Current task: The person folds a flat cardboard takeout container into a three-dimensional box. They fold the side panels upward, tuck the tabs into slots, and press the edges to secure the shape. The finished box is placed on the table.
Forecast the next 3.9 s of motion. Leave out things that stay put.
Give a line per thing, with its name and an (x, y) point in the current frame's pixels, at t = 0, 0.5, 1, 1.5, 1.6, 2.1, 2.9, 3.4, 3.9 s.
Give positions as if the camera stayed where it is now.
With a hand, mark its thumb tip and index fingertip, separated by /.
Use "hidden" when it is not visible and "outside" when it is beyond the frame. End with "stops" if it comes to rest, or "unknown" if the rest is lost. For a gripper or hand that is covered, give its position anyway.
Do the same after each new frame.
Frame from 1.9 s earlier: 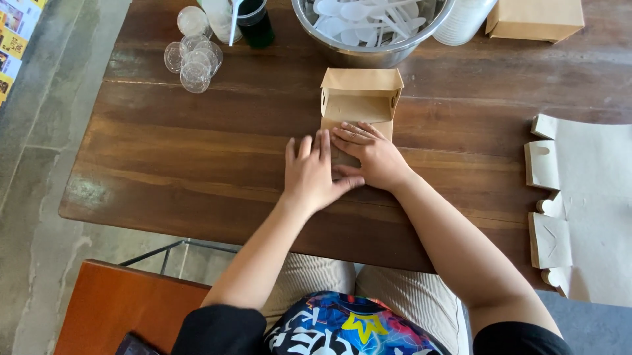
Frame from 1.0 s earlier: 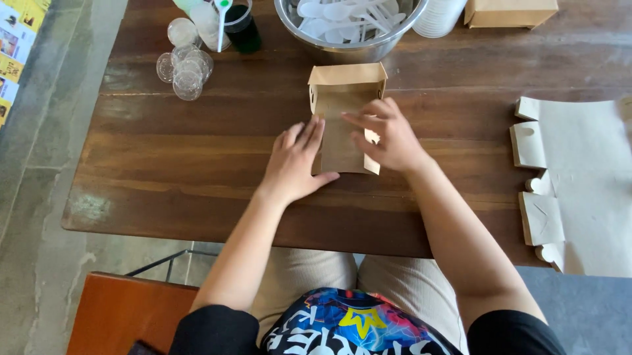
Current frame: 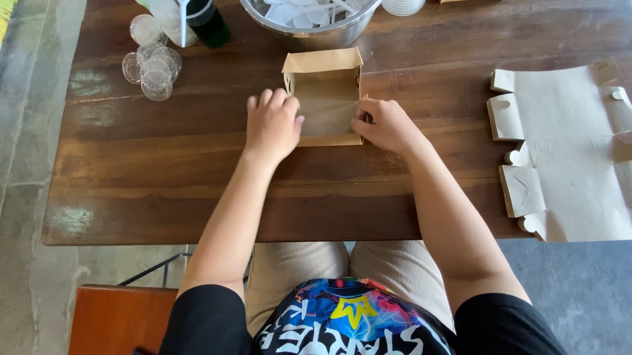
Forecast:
left hand: (301, 119)/(297, 112) (367, 133)/(363, 114) (357, 122)/(363, 112) (358, 120)/(364, 110) (358, 120)/(365, 110) (358, 118)/(365, 106) (360, 122)/(363, 107) (360, 124)/(360, 106) (357, 119)/(360, 108)
right hand: (354, 126)/(362, 126) (367, 122)/(361, 116) (370, 122)/(370, 105) (370, 123)/(374, 105) (369, 123)/(373, 106) (368, 125)/(371, 111) (374, 124)/(371, 111) (373, 125)/(371, 112) (376, 122)/(377, 98)

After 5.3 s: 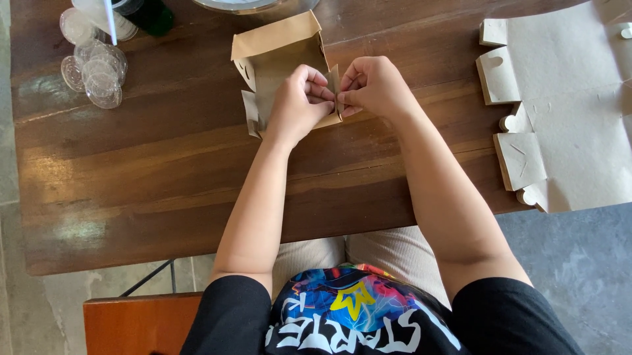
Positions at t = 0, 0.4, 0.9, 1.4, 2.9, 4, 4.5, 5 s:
brown cardboard takeout box: (284, 74) (284, 73) (283, 72) (286, 72) (327, 62) (331, 55) (332, 54) (339, 50)
left hand: (331, 106)/(325, 87) (329, 103)/(327, 85) (328, 101)/(323, 87) (330, 103)/(324, 85) (285, 108)/(289, 115) (289, 99)/(292, 108) (293, 99)/(298, 106) (271, 77)/(274, 90)
right hand: (339, 100)/(345, 94) (342, 99)/(344, 91) (350, 101)/(349, 81) (342, 105)/(349, 86) (344, 82)/(350, 81) (308, 104)/(302, 102) (310, 103)/(301, 97) (320, 117)/(325, 115)

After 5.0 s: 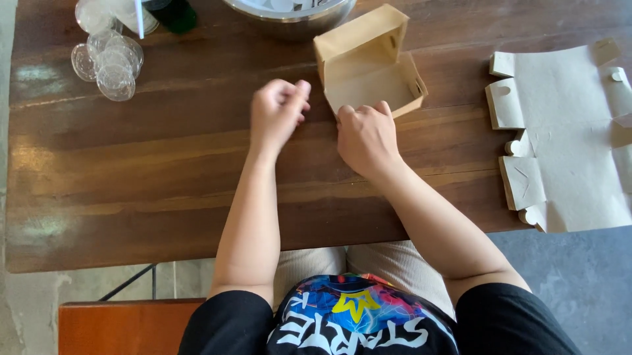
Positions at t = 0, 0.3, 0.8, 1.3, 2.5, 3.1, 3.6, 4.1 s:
brown cardboard takeout box: (368, 66) (338, 133) (352, 157) (353, 130) (345, 113) (348, 119) (357, 114) (437, 90)
left hand: (304, 84)/(303, 97) (271, 72)/(271, 72) (320, 139)/(309, 127) (320, 129)/(306, 124) (307, 125)/(318, 96) (316, 117)/(314, 120) (327, 114)/(323, 117) (341, 107)/(347, 80)
right hand: (343, 127)/(347, 125) (385, 172)/(380, 174) (400, 163)/(409, 153) (388, 128)/(402, 124) (375, 105)/(381, 79) (385, 106)/(388, 127) (393, 105)/(391, 123) (465, 75)/(467, 102)

